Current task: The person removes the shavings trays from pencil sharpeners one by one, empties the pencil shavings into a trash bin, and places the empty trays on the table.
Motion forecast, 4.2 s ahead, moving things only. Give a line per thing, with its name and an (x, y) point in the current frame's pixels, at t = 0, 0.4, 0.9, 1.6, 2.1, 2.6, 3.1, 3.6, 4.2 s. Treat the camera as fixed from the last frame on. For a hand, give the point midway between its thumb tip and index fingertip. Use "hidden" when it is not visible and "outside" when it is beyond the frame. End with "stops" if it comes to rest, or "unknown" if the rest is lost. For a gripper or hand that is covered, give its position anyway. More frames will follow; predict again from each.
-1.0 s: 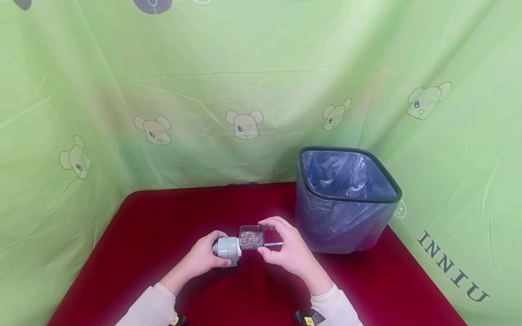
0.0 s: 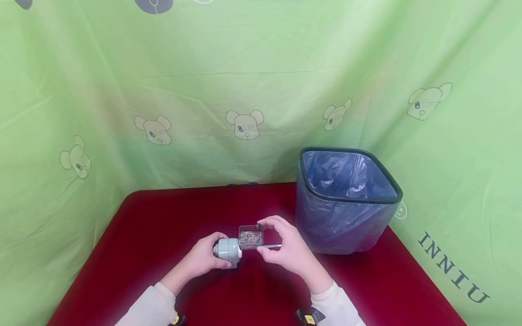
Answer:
clear plastic shavings tray: (250, 237) (250, 236) (252, 234) (256, 230) (260, 227) (263, 223) (266, 219) (267, 216) (271, 212)
right hand: (263, 238) (263, 237) (265, 236) (270, 232) (274, 228) (276, 225) (280, 221) (281, 218) (285, 213)

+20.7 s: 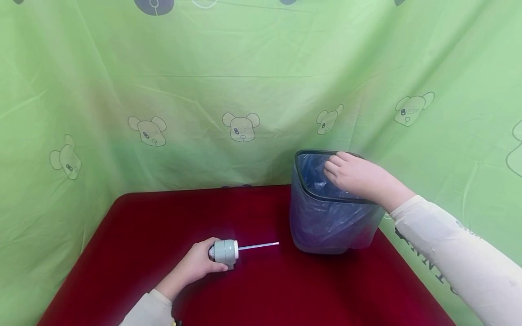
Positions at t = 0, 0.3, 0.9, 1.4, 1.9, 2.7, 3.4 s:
clear plastic shavings tray: (332, 177) (332, 178) (331, 177) (332, 178) (336, 177) (344, 172) (348, 170)
right hand: (339, 170) (339, 172) (336, 171) (339, 172) (342, 177) (351, 171) (355, 170)

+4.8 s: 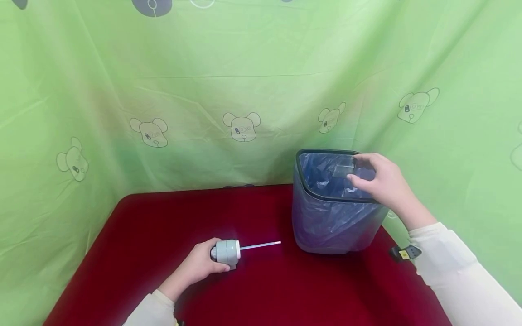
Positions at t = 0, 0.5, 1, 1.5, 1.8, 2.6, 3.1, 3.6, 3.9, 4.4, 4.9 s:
clear plastic shavings tray: hidden (344, 167) (343, 167) (340, 169) (337, 172) (326, 178) (322, 185) (320, 190) (316, 194) (312, 197) (306, 202)

